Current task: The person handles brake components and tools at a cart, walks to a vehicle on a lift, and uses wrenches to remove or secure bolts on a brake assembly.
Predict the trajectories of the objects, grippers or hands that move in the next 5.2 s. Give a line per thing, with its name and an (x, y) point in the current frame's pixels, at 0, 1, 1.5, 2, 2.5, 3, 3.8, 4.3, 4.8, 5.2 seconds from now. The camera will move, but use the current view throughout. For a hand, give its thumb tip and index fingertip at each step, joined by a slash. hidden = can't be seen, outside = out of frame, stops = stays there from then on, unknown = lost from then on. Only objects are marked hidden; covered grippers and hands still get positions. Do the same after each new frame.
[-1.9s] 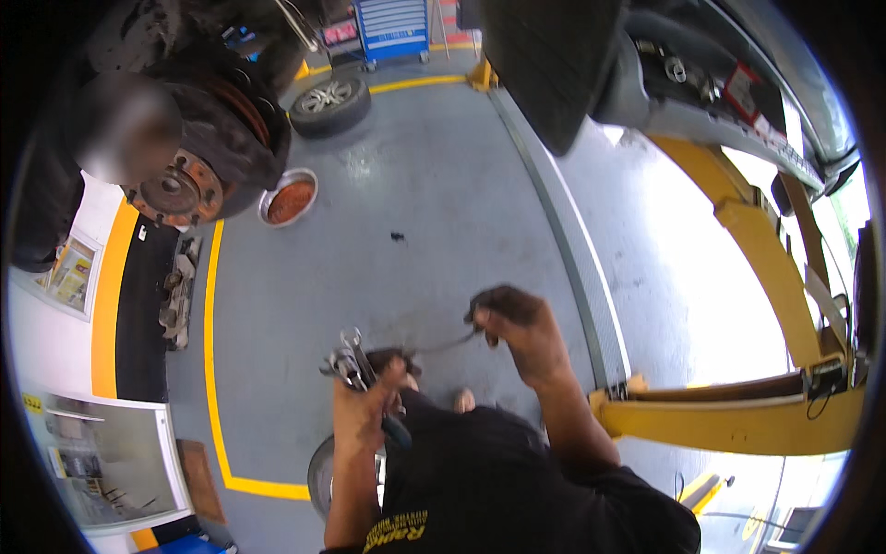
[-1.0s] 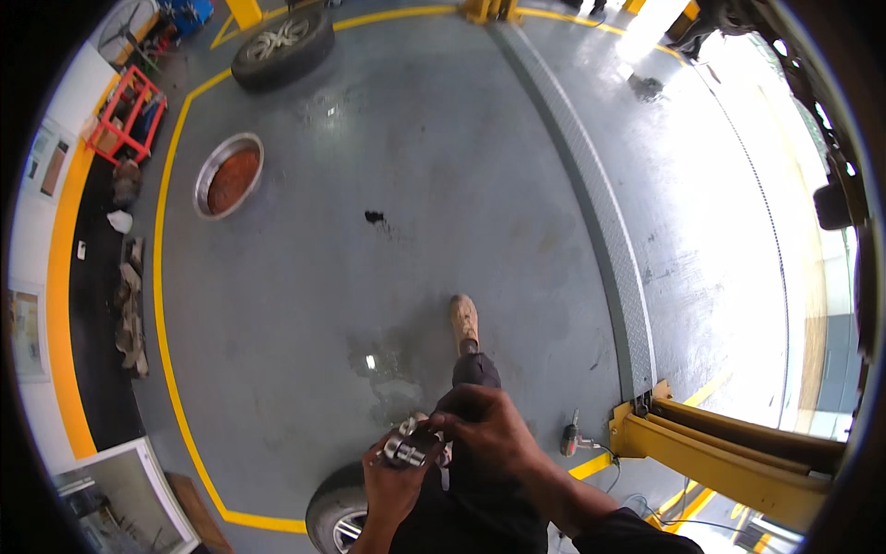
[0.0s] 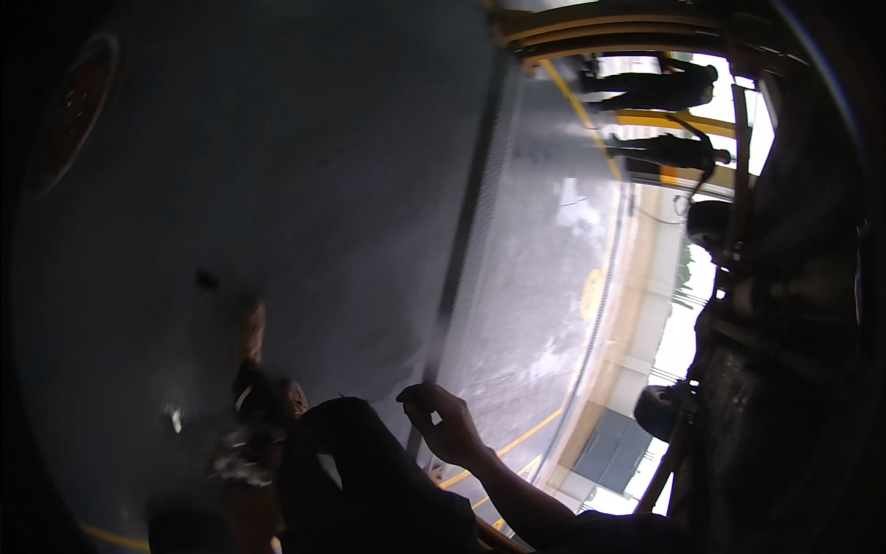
bunch of ratchet and wrenches: (244, 457) (194, 19) outside outside outside outside outside outside outside hidden
left hand: (252, 448)/(241, 440) (206, 14)/(198, 32) outside outside outside outside outside outside outside unknown
right hand: (409, 409)/(404, 402) (540, 17)/(537, 9) (581, 25)/(580, 20) outside outside unknown

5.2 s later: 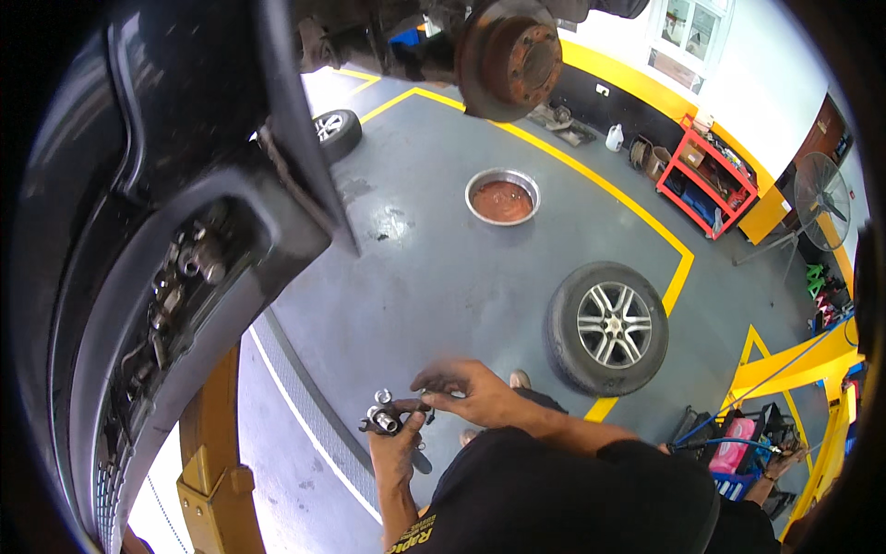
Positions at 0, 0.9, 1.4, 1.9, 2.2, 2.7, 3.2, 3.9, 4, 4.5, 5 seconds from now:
bent metal brake line: (440, 395) (586, 242) (635, 190) (645, 189) (643, 156) (639, 119) (635, 96) (537, 44) (525, 39) (472, 23) (424, 31)
bunch of ratchet and wrenches: (383, 417) (541, 234) (601, 162) (630, 166) (622, 160) (599, 109) (575, 79) (504, 48) (496, 47) (454, 46) (392, 47)
left hand: (424, 410)/(415, 406) (572, 241)/(562, 240) (626, 179)/(619, 181) (642, 182)/(635, 182) (627, 163)/(621, 169) (602, 109)/(601, 114) (579, 80)/(579, 82) (505, 47)/(510, 52) (498, 46)/(502, 50) (456, 45)/(460, 50) (394, 45)/(397, 50)
right hand: (425, 398)/(418, 384) (584, 239)/(586, 232) (634, 185)/(634, 188) (645, 185)/(643, 189) (640, 180)/(639, 183) (646, 143)/(647, 146) (630, 95)/(631, 95) (549, 42)/(546, 42) (542, 39)/(539, 39) (470, 23)/(469, 23) (422, 29)/(424, 29)

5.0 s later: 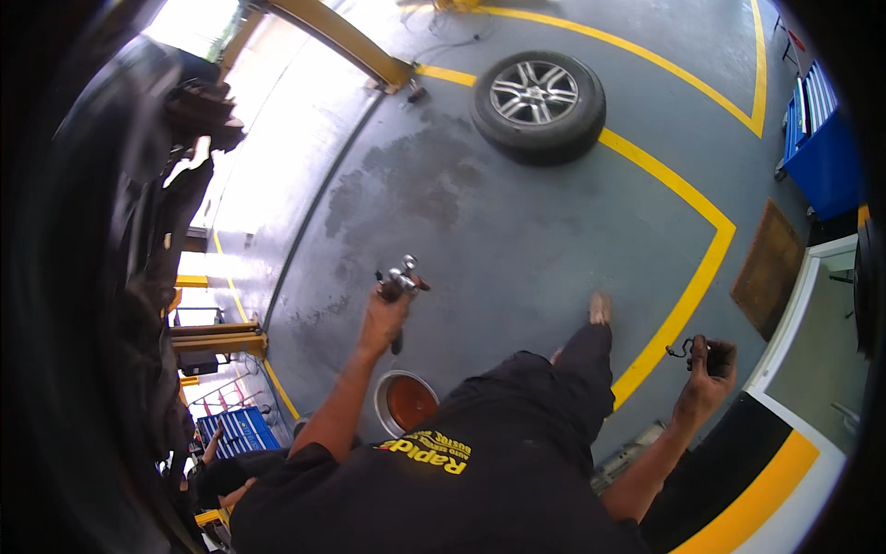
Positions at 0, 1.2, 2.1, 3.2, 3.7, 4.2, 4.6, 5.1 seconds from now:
bent metal brake line: (681, 352) (344, 13) (172, 122) (143, 125) (144, 124) (144, 128) (141, 132) hidden
bunch of ratchet and wrenches: (397, 281) (341, 154) (108, 124) (126, 128) (128, 124) (130, 121) stops
left hand: (415, 283)/(417, 293) (345, 148)/(348, 149) (115, 121)/(106, 131) (127, 127)/(121, 133) (127, 122)/(121, 129) stops
right hand: (698, 337)/(703, 344) (347, 17)/(337, 16) (169, 125)/(164, 129) (144, 128)/(140, 125) (145, 128)/(139, 126) (147, 131)/(142, 125) (146, 135)/(143, 128) (141, 132)/(144, 133)

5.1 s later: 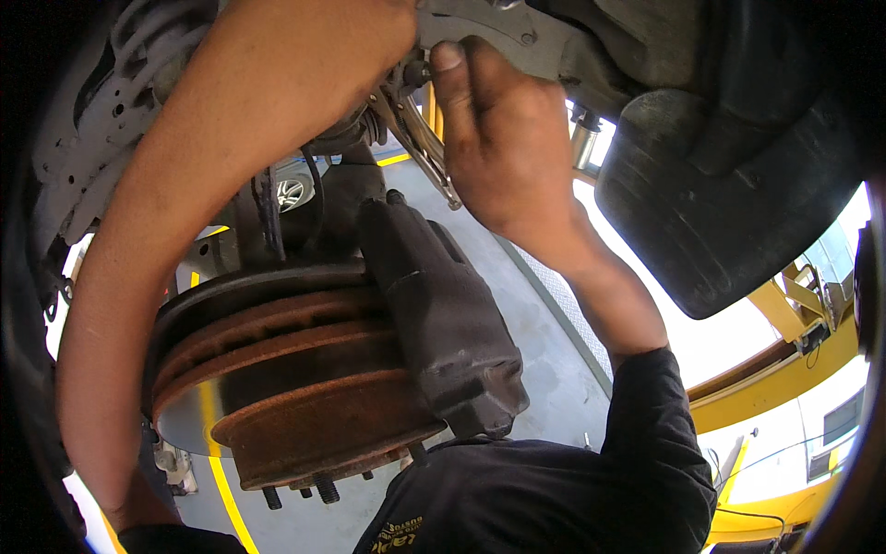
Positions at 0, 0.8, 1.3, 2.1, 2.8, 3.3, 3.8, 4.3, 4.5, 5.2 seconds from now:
bent metal brake line: hidden hidden hidden (461, 165) (386, 164) (324, 230) (331, 227) (324, 236) (347, 231) (325, 256)
bunch of ratchet and wrenches: outside (497, 33) (504, 38) (444, 1) (315, 37) (213, 147) (213, 124) (198, 167) (224, 153) (229, 126)
left hand: outside (414, 24)/(386, 19) (422, 24)/(387, 18) (451, 42)/(398, 17) (250, 48)/outside (134, 129)/(244, 52) (107, 142)/(224, 75) (145, 134)/(233, 76) (187, 126)/(262, 75) (252, 156)/(241, 99)
right hand: (432, 69)/(455, 81) (431, 101)/(446, 124) (415, 114)/(432, 106) (475, 124)/(474, 123) (418, 222)/(397, 229) (373, 241)/(362, 251) (400, 232)/(349, 258) (389, 223)/(343, 249) (418, 237)/(366, 271) (405, 241)/(363, 272)

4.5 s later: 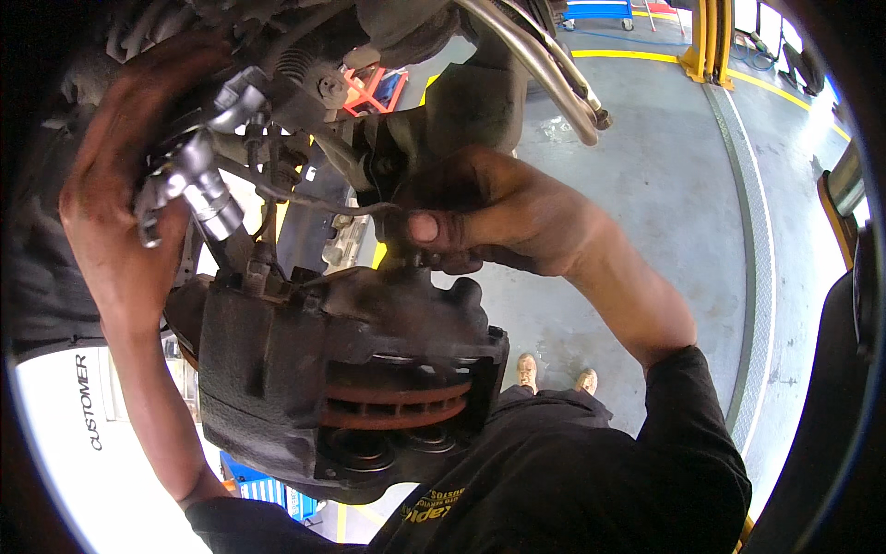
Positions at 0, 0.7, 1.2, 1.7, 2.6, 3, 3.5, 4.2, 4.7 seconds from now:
bent metal brake line: (330, 206) (324, 223) (370, 253) (405, 267) (397, 256) (399, 244) (381, 234) (369, 241) (361, 246)
bunch of ratchet and wrenches: (191, 159) (177, 148) (230, 276) (312, 301) (309, 294) (301, 313) (268, 253) (278, 223) (282, 152)
left hand: (157, 157)/(198, 71) (210, 155)/(190, 105) (268, 256)/(265, 169) (371, 361)/(355, 243) (358, 380)/(337, 223) (367, 380)/(343, 186) (253, 319)/(286, 231) (237, 251)/(254, 193) (267, 217)/(255, 175)
right hand: (411, 236)/(389, 236) (412, 227)/(404, 228) (444, 260)/(421, 279) (445, 325)/(433, 292) (437, 307)/(421, 268) (445, 294)/(436, 274) (441, 279)/(413, 245) (423, 250)/(371, 205) (305, 162)/(302, 82)

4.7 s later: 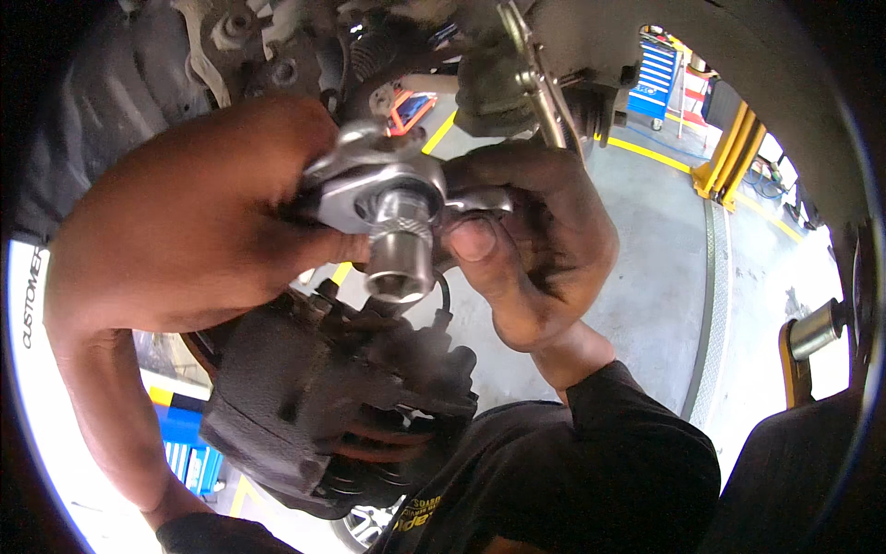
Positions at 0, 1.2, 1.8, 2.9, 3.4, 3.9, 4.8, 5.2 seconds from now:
bunch of ratchet and wrenches: (385, 191) (332, 241) (278, 279) (283, 325) (372, 258) (353, 281) (244, 308) (299, 280)
small combination wrench: hidden (542, 319) (430, 317) (495, 368) (574, 484) (529, 380) (434, 343) (493, 406)
left hand: (346, 251)/(345, 199) (293, 252)/(309, 212) (268, 306)/(342, 238) (273, 331)/(317, 272) (261, 282)/(330, 242) (244, 292)/(322, 249) (239, 345)/(298, 275) (228, 299)/(281, 246)
right hand: (450, 245)/(465, 154) (529, 316)/(528, 302) (437, 317)/(407, 298) (537, 390)/(531, 365) (416, 500)/(429, 406) (602, 413)/(567, 380) (505, 314)/(464, 324) (507, 443)/(496, 410)

